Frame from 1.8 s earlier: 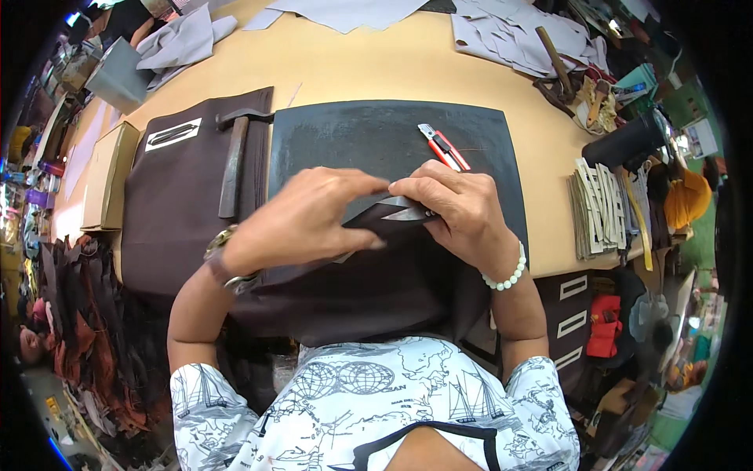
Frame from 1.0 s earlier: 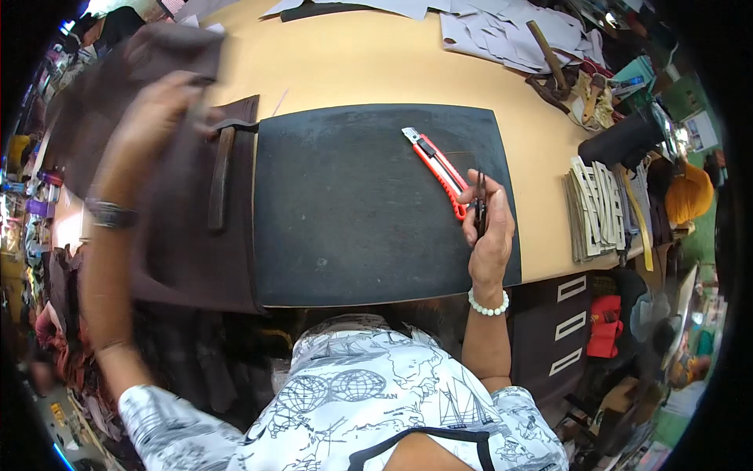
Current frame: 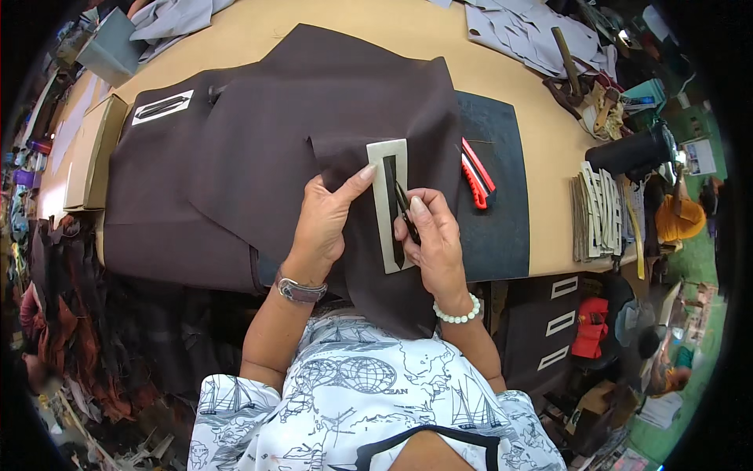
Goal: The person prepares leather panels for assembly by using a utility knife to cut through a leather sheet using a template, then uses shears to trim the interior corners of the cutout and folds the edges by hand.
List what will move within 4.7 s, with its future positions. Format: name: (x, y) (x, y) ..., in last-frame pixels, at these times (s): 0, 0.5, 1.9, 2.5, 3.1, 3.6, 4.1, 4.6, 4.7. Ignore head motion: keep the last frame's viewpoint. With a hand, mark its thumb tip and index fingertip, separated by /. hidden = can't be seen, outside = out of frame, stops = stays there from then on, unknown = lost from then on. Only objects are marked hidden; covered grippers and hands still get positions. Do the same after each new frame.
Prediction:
dark brown panel with white slot frame: (329, 147) (327, 155) (331, 156) (332, 152) (325, 147) (334, 159) (334, 173) (316, 172) (309, 169)
small black thread snips: (407, 214) (405, 211) (409, 211) (443, 236) (439, 215) (482, 221) (508, 226) stops
left hand: (369, 168)/(369, 161) (367, 186)/(369, 179) (385, 190)/(386, 185) (393, 183)/(395, 171) (391, 191)/(395, 178) (352, 182)/(357, 172) (363, 181)/(357, 170) (320, 194)/(333, 183) (324, 191)/(338, 181)
right hand: (417, 199)/(403, 201) (409, 189)/(404, 193) (421, 208)/(419, 208) (428, 219)/(439, 184) (426, 197)/(423, 180) (487, 137)/(487, 132) (423, 210)/(432, 180) (386, 248)/(398, 208) (381, 250)/(391, 210)

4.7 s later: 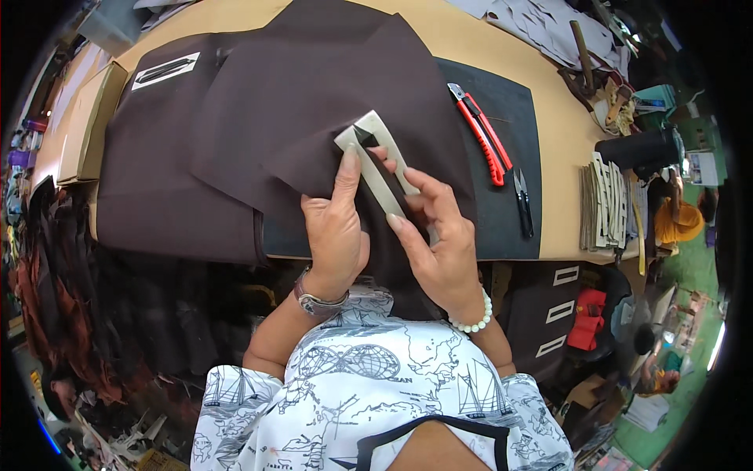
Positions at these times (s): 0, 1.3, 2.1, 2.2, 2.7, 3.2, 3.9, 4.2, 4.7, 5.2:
dark brown panel with white slot frame: (329, 130) (330, 132) (326, 132) (324, 132) (316, 140) (306, 144) (314, 117) (334, 109) (338, 138) (356, 168)
left hand: (346, 153)/(361, 144) (394, 203)/(402, 195) (340, 184)/(339, 172) (341, 184)/(338, 171) (323, 178)/(314, 158) (340, 203)/(340, 184) (315, 177)/(264, 141) (349, 204)/(301, 157) (202, 194)/(184, 162) (304, 227)/(293, 187)
right hand: (401, 220)/(414, 179) (446, 234)/(446, 201) (416, 196)/(446, 145) (390, 186)/(414, 132) (358, 176)/(371, 119) (334, 127)/(323, 80) outside outside (526, 93)/(529, 78) (496, 188)/(508, 170)

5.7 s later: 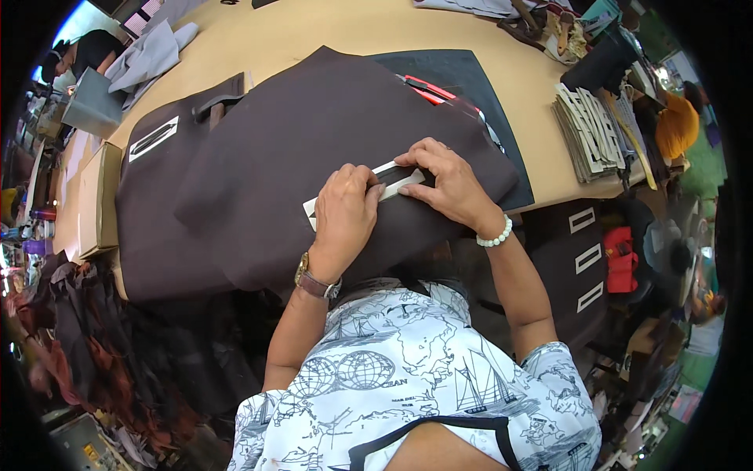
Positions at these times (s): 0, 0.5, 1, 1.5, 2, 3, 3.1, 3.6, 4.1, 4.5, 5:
dark brown panel with white slot frame: (335, 171) (338, 171) (336, 173) (332, 177) (321, 181) (313, 174) (319, 178) (268, 213) (186, 369) (187, 239) (194, 200)
left hand: (378, 187)/(370, 183) (380, 187)/(373, 180) (376, 203)/(378, 191) (338, 223)/(332, 217) (327, 231)/(314, 229) (277, 214)/(248, 188) (273, 212)/(251, 189) (148, 320)/(149, 321) (67, 369)/(63, 364) (89, 181)/(88, 173) (113, 146)/(110, 141)
right hand: (407, 189)/(406, 164) (408, 191)/(403, 165) (419, 197)/(411, 181) (395, 180)/(401, 129) (369, 192)/(371, 141) (317, 178)/(311, 154) (320, 167)/(313, 150) (248, 295)/(242, 274) (174, 410)/(179, 373) (200, 138)/(200, 128) (217, 100)/(225, 77)

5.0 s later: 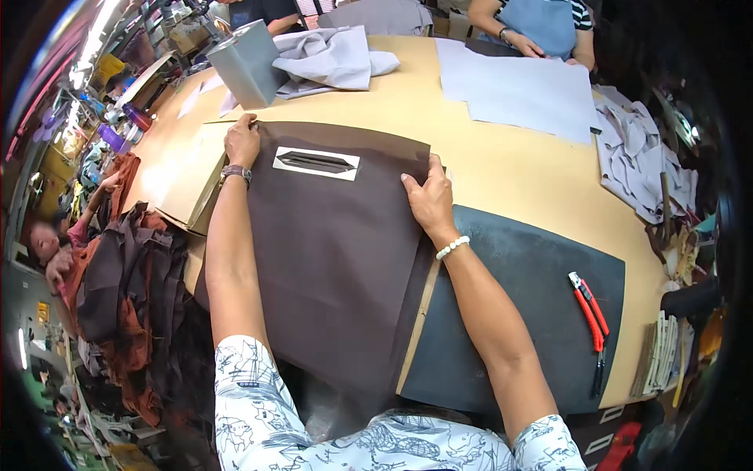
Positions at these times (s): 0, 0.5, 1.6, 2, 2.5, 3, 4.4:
dark brown panel with white slot frame: outside outside outside outside outside outside (544, 349)
hammer with dark worn handle: hidden hidden (449, 195) (406, 231) stops
left hand: (253, 126)/(252, 118) (353, 157)/(331, 140) (382, 179)/(346, 154) (364, 159)/(346, 143) (346, 153)/(331, 138) (333, 147)/(322, 135) (505, 300)/(496, 253)
right hand: (406, 176)/(422, 154) (404, 175)/(416, 160) (480, 152)/(473, 131) (438, 167)/(434, 138) (636, 406)/(648, 406) (569, 463)/(569, 466) (523, 242)/(512, 255)

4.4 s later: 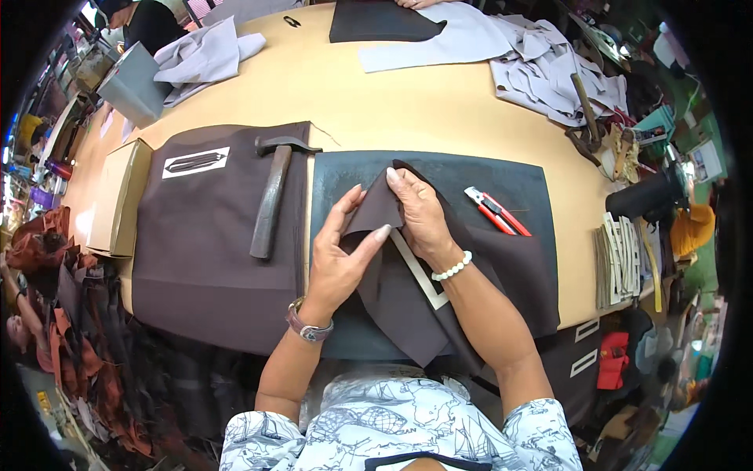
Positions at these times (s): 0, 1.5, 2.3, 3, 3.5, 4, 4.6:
dark brown panel with white slot frame: (453, 277) (443, 272) (448, 281) (395, 307) (273, 339) (182, 345) (236, 387)
left hand: (385, 232)/(362, 187) (316, 213)/(324, 208) (368, 224)/(362, 205) (290, 238)/(297, 215) (138, 304)/(143, 286) (81, 398)/(74, 375) (98, 318)/(92, 306)
right hand: (392, 169)/(385, 185) (349, 228)/(368, 170) (376, 213)/(378, 159) (318, 230)/(309, 148) (189, 303)/(150, 255) (230, 345)/(214, 330) (299, 367)/(292, 358)

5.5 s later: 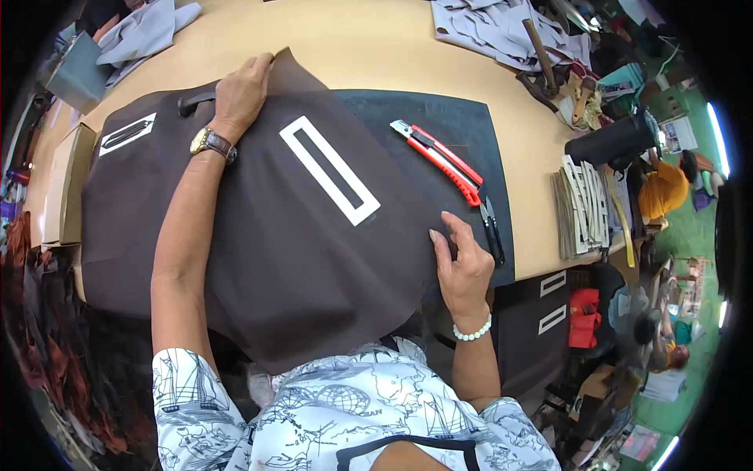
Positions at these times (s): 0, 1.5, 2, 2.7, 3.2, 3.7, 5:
dark brown panel with white slot frame: (318, 224) (266, 224) (266, 224) (266, 224) (266, 224) (266, 224) (278, 216)
red utility knife: (440, 159) (445, 150) (363, 175) (346, 163) (335, 150) (361, 181) (444, 141)
left hand: (272, 68)/(270, 58) (313, 165)/(317, 120) (318, 167)/(314, 116) (316, 169)/(310, 118) (319, 165)/(313, 118) (318, 165)/(312, 119) (216, 121)/(209, 132)
right hand: (436, 235)/(447, 217) (448, 183)/(456, 160) (379, 200)/(364, 160) (371, 179)/(353, 149) (364, 161)/(347, 141) (391, 202)/(369, 171) (453, 191)/(460, 172)

